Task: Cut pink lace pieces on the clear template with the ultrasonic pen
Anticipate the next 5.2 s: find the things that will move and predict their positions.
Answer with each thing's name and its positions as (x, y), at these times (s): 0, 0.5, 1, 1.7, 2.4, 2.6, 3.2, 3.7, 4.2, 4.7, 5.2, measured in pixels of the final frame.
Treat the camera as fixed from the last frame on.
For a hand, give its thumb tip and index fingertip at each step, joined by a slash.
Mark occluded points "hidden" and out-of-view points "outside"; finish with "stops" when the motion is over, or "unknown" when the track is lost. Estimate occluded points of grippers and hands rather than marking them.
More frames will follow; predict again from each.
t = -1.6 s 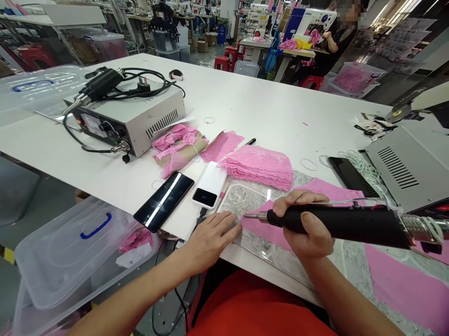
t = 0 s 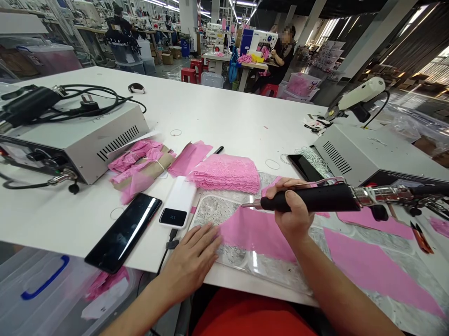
black ultrasonic cutting pen: (321, 199) (318, 197) (314, 202) (306, 207) (300, 215) (299, 214) (360, 205) (348, 203) (381, 210) (372, 209) (409, 214)
left hand: (214, 251)/(224, 240) (214, 252)/(224, 240) (214, 255)/(224, 242) (215, 258)/(224, 244) (215, 261)/(223, 246) (215, 260)/(223, 245) (214, 257)/(225, 242) stops
right hand: (286, 192)/(286, 188) (284, 192)/(285, 190) (280, 198)/(280, 195) (273, 204)/(273, 201) (267, 210)/(266, 206) (263, 211)/(264, 209) (319, 197)/(319, 193) (306, 195)/(306, 193) (330, 201)/(330, 196) (326, 200)/(327, 197) (357, 203)/(358, 198)

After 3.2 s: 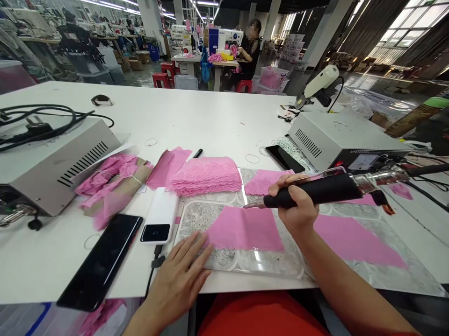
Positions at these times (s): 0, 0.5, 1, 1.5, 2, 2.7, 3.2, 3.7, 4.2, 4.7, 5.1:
black ultrasonic cutting pen: (324, 189) (314, 189) (341, 191) (334, 191) (365, 190) (364, 191) (384, 200) (377, 197) (396, 211) (393, 209) outside
left hand: (204, 266)/(214, 248) (204, 265)/(214, 246) (205, 266)/(214, 246) (204, 264)/(214, 244) (203, 265)/(214, 245) (204, 263)/(216, 242) (203, 261)/(217, 242) (202, 261)/(216, 242) (203, 261)/(216, 242) (202, 261)/(216, 241) (210, 267)/(223, 250)
right hand: (290, 187)/(290, 184) (278, 188)/(279, 185) (300, 190)/(300, 185) (297, 189)/(297, 186) (324, 187)/(324, 182) (325, 187)/(326, 186) (341, 198)/(337, 194) (337, 195)/(334, 194) (351, 210)/(343, 204) (345, 208)/(338, 204) (400, 207)/(392, 199)

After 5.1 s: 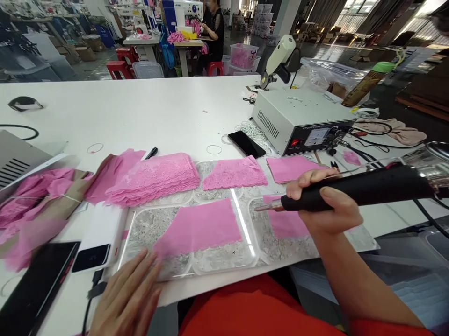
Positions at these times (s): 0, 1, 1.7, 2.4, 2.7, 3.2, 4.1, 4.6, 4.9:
black ultrasonic cutting pen: (365, 189) (366, 175) (363, 176) (361, 175) (377, 176) (373, 177) (379, 179) (429, 174) (417, 181)
left hand: (155, 284)/(164, 265) (292, 250)/(289, 224) (293, 252)/(289, 224) (291, 251)/(289, 229) (293, 253)/(291, 237) (295, 252)/(291, 236) (300, 256)/(296, 242) (284, 243)/(290, 222) (278, 239)/(287, 217)
right hand: (322, 191)/(316, 183) (326, 175)/(323, 168) (324, 176)/(321, 171) (325, 175)/(321, 171) (340, 181)/(331, 176) (335, 183)/(327, 178) (343, 189)/(333, 183) (376, 176)/(368, 171) (368, 178)/(364, 173)

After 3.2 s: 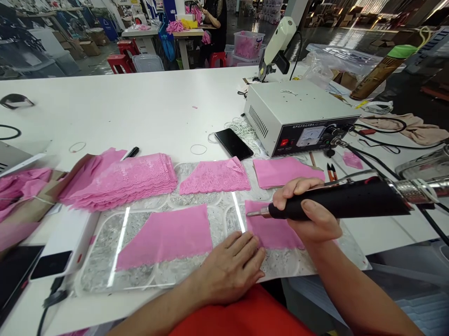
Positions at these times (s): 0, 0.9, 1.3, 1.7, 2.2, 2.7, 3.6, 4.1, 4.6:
black ultrasonic cutting pen: (349, 200) (354, 204) (423, 200) (410, 204) (392, 203) (425, 203) outside outside outside
left hand: (265, 272)/(265, 252) (269, 278)/(268, 260) (256, 259)/(264, 237) (253, 253)/(263, 230) (254, 253)/(263, 229) (253, 251)/(263, 228) stops
right hand: (305, 202)/(298, 194) (312, 211)/(302, 202) (357, 195)/(349, 188) (350, 196)/(346, 189) (337, 193)/(333, 187) (363, 192)/(361, 185) (387, 197)/(388, 193) (387, 198)/(386, 195) (417, 212)/(413, 204)

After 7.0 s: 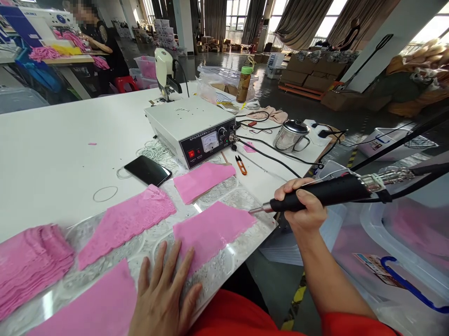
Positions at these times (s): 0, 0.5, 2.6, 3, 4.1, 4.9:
black ultrasonic cutting pen: (330, 191) (344, 197) (258, 223) stops
layered pink lace piece: (95, 306) (95, 306) (95, 306) (95, 306) (101, 321) hidden
layered pink lace piece: (210, 232) (210, 232) (132, 306) outside outside outside
left hand: (190, 279)/(193, 249) (190, 279)/(194, 250) (70, 323)/(95, 302) outside outside outside
right hand: (297, 193)/(295, 190) (310, 196)/(307, 192) (230, 283)/(228, 278) (152, 318)/(136, 321) (103, 323)/(108, 333) (80, 246)/(69, 250)

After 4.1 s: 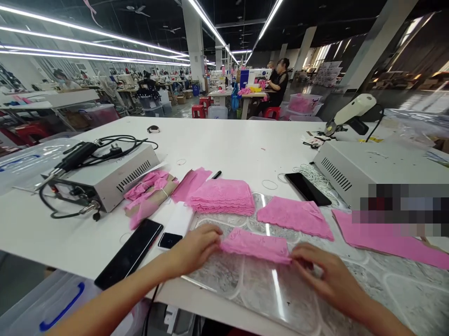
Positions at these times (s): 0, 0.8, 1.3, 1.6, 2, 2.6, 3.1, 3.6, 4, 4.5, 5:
layered pink lace piece: (257, 245) (227, 187) (223, 189) stops
thin pink lace piece: (295, 215) (295, 215) (287, 210) (286, 209) (285, 210) (288, 209) (286, 210) (256, 250) (260, 253) stops
left hand: (216, 241)/(218, 247) (218, 198)/(218, 200) (270, 216)/(268, 210) (271, 213)/(269, 206) unknown
right hand: (292, 257)/(288, 265) (270, 199)/(262, 197) (297, 215)/(289, 213) (296, 216)/(290, 216) (292, 219)/(286, 217) (284, 218)/(281, 220) (316, 228)/(302, 220) (298, 261)/(279, 257) (285, 219)/(276, 216) (278, 218)/(273, 218) (273, 213)/(279, 223)

